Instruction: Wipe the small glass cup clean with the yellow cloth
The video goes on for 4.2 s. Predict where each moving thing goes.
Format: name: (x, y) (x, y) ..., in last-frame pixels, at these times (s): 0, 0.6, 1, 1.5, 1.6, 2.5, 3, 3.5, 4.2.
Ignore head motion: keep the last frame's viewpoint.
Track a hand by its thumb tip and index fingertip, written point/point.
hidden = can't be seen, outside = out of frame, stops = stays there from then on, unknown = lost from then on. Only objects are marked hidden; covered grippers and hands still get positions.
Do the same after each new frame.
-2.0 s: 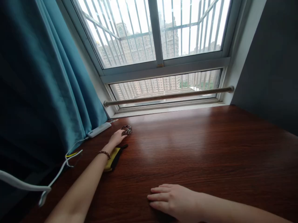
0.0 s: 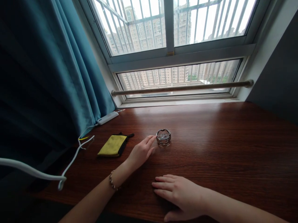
small glass cup: (163, 137) (163, 137) (163, 137) (163, 137) (163, 137) (168, 131) (175, 135) (176, 134) (172, 135)
yellow cloth with black trim: (114, 146) (123, 143) (180, 141) (191, 144) (191, 149) (177, 139) (181, 141) (182, 143) (178, 145)
left hand: (152, 147)/(156, 136) (127, 150)/(128, 147) (183, 155)/(187, 151) (183, 149)/(183, 155) (172, 143)/(174, 153) (166, 132)/(168, 133) (178, 143)/(171, 139) (178, 146)/(174, 127) (175, 142)/(174, 127)
right hand: (167, 221)/(153, 192) (166, 220)/(153, 184) (182, 154)/(181, 141) (193, 147)/(197, 156) (192, 143)/(194, 151) (185, 124)/(180, 130) (179, 132)/(181, 133) (180, 132)/(182, 135) (176, 135)/(178, 137)

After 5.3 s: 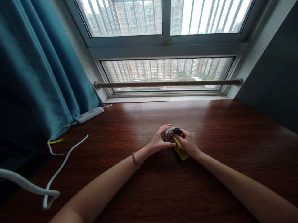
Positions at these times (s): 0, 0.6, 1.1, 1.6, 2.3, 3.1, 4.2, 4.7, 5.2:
left hand: (176, 146)/(174, 127) (174, 138)/(171, 127) (178, 151)/(173, 125) (177, 148)/(174, 128) (177, 147)/(170, 125) (179, 150)/(170, 122) (179, 150)/(172, 122) (176, 145)/(174, 127) (176, 147)/(173, 126)

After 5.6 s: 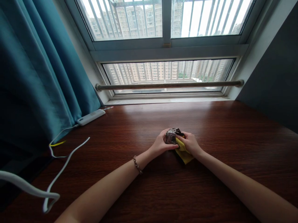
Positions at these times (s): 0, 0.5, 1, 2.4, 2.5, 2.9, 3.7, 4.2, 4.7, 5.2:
left hand: (178, 147)/(175, 131) (180, 153)/(175, 129) (178, 147)/(171, 125) (180, 151)/(172, 125) (180, 149)/(172, 125) (179, 150)/(174, 129) (181, 151)/(172, 125) (176, 143)/(177, 136) (180, 150)/(170, 123) (174, 141)/(174, 133)

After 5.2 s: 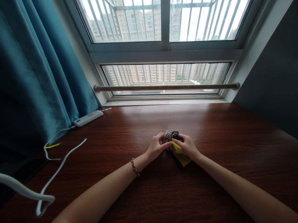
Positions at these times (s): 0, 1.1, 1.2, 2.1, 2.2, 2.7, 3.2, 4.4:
left hand: (172, 142)/(172, 134) (175, 146)/(174, 136) (173, 144)/(174, 137) (176, 153)/(170, 127) (176, 152)/(170, 129) (178, 152)/(171, 128) (176, 149)/(172, 128) (176, 155)/(174, 132)

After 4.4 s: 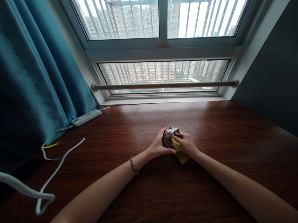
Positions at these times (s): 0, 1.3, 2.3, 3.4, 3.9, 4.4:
small glass cup: (170, 138) (171, 137) (171, 139) (161, 133) (164, 140) hidden
yellow cloth with black trim: (180, 151) (180, 152) (180, 153) (178, 146) (174, 137) (175, 137)
left hand: (175, 153)/(173, 131) (176, 151)/(171, 128) (177, 153)/(169, 125) (157, 128)/(165, 129) (162, 129)/(173, 132) unknown
right hand: (171, 135)/(173, 139) (171, 136)/(173, 137) (171, 135)/(175, 140) (181, 129)/(180, 135) (166, 150)/(163, 140) (169, 144)/(168, 150)

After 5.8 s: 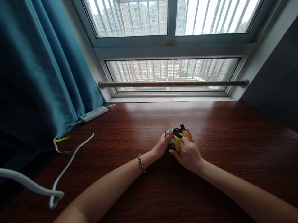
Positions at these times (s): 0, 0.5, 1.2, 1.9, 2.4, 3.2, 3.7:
small glass cup: (171, 138) (169, 138) (166, 129) (177, 134) (172, 128) (170, 130) (168, 130)
yellow cloth with black trim: (180, 138) (182, 152) (182, 150) (183, 152) (176, 138) (174, 140) (175, 134)
left hand: (172, 131)/(178, 134) (170, 134)/(176, 133) (157, 124)/(168, 125) (175, 136)/(178, 133) (166, 127)/(178, 130) unknown
right hand: (170, 149)/(170, 140) (182, 134)/(180, 147) (185, 132)/(180, 131) (183, 139)/(185, 126) (172, 157)/(168, 141) (172, 157)/(166, 143) (175, 148)/(173, 133)

